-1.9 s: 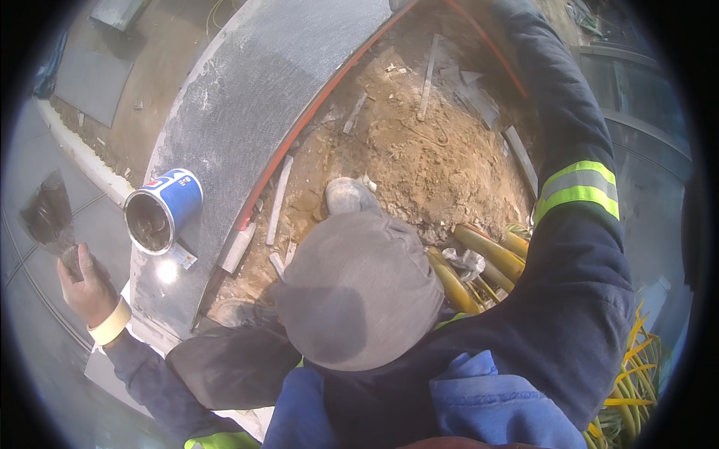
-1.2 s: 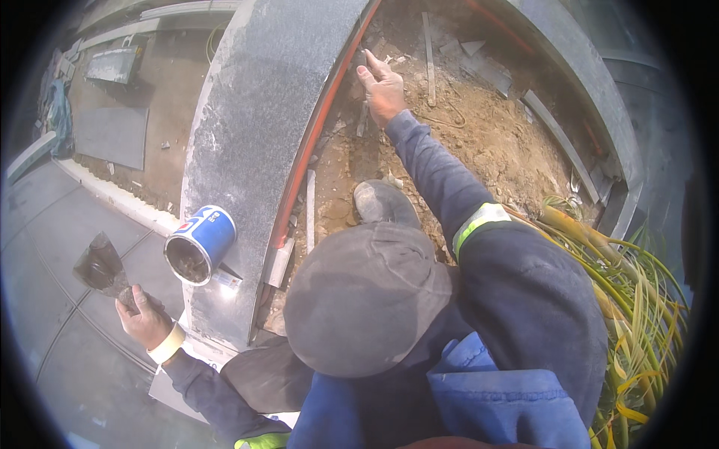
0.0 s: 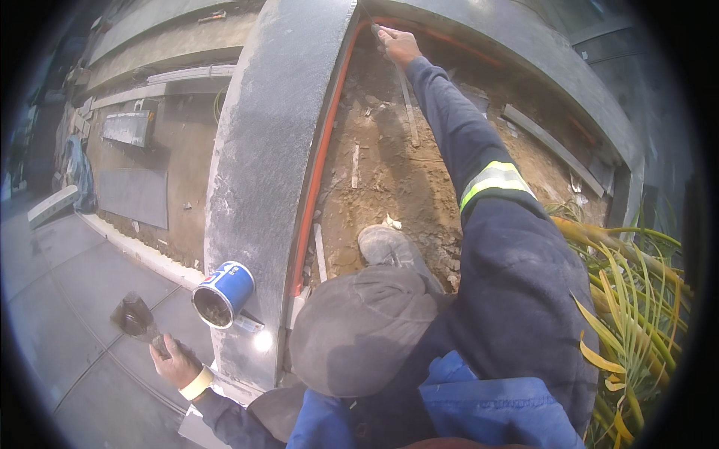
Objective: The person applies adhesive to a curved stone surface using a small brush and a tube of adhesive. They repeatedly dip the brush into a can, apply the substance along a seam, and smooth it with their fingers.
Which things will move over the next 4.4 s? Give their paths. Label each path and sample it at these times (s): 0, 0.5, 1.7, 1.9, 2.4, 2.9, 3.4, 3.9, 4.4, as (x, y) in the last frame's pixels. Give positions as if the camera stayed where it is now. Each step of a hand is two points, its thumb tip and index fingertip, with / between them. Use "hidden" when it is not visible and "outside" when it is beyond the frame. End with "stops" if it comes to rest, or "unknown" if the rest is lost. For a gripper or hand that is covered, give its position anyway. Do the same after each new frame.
narrower metal putty knife: (376, 30) (384, 12) (337, 52) (345, 29) (347, 25) (353, 22) (349, 10) (346, 34) outside
right hand: (379, 32)/(376, 28) (393, 25)/(397, 15) (354, 42)/(356, 37) (360, 33)/(363, 29) (360, 22)/(367, 20) (364, 13)/(370, 11) outside (361, 31)/(366, 25) outside

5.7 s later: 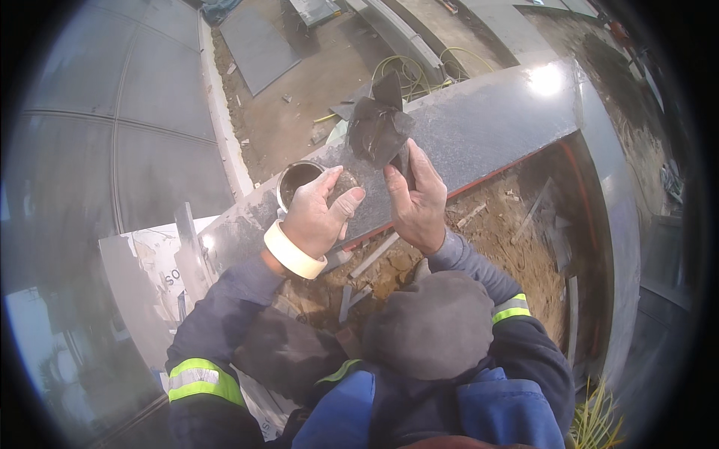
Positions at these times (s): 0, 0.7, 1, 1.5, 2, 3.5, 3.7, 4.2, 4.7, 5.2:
wide putty knife loaded with dark adhesive: (365, 146) (335, 154) (340, 156) (266, 120) (206, 174) (206, 198) (203, 190) stops
narrower metal putty knife: (397, 132) (426, 137) (407, 146) (437, 171) (461, 115) (499, 175) (497, 178) (473, 191) (511, 180) (467, 196)
left hand: (360, 193)/(345, 171) (309, 186)/(295, 158) (309, 191)/(297, 160) (273, 171)/(251, 154) (218, 195)/(210, 192) (219, 197)/(221, 201) stops
right hand: (394, 166)/(404, 130) (466, 161)/(455, 129) (448, 164)/(428, 137) (462, 179)/(436, 181) (479, 134)/(446, 131) (498, 195)/(502, 188) (491, 197)/(497, 189) (464, 208)/(473, 200) (497, 193)/(503, 185) (461, 216)/(470, 207)

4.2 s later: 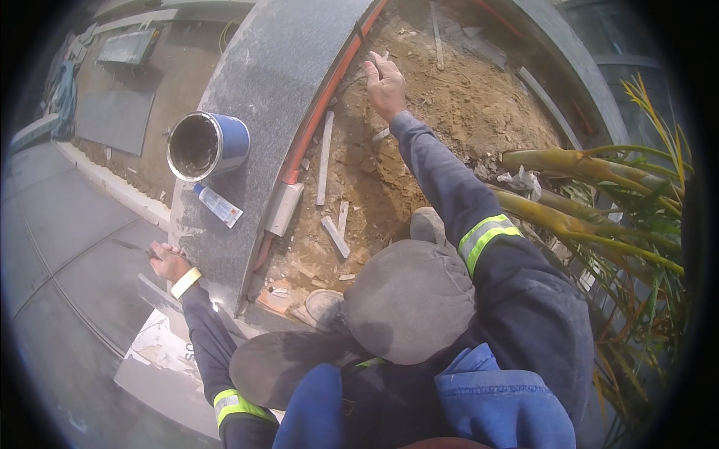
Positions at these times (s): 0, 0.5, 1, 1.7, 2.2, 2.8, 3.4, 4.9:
narrower metal putty knife: (364, 45) (391, 14) (362, 54) (359, 74) (336, 110) (331, 116) outside (382, 20)
right hand: (368, 64)/(371, 54) (388, 31)/(388, 25) (371, 73)/(373, 62) (359, 95)/(364, 80) (340, 123)/(345, 102) (333, 136)/(341, 115) (401, 1)/outside (383, 35)/(385, 24)

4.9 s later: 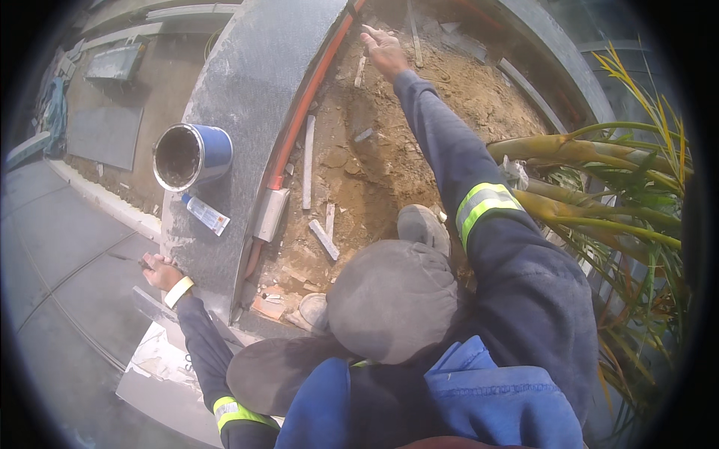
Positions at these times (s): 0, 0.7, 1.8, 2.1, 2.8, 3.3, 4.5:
narrower metal putty knife: (359, 21) (327, 103) (331, 70) (345, 33) (337, 86) (313, 89) (289, 158)
right hand: (361, 36)/(362, 25) (335, 113)/(331, 97) (343, 87)/(344, 73) (348, 58)/(349, 50) (352, 110)/(347, 93) (314, 119)/(319, 98) (289, 172)/(294, 146)

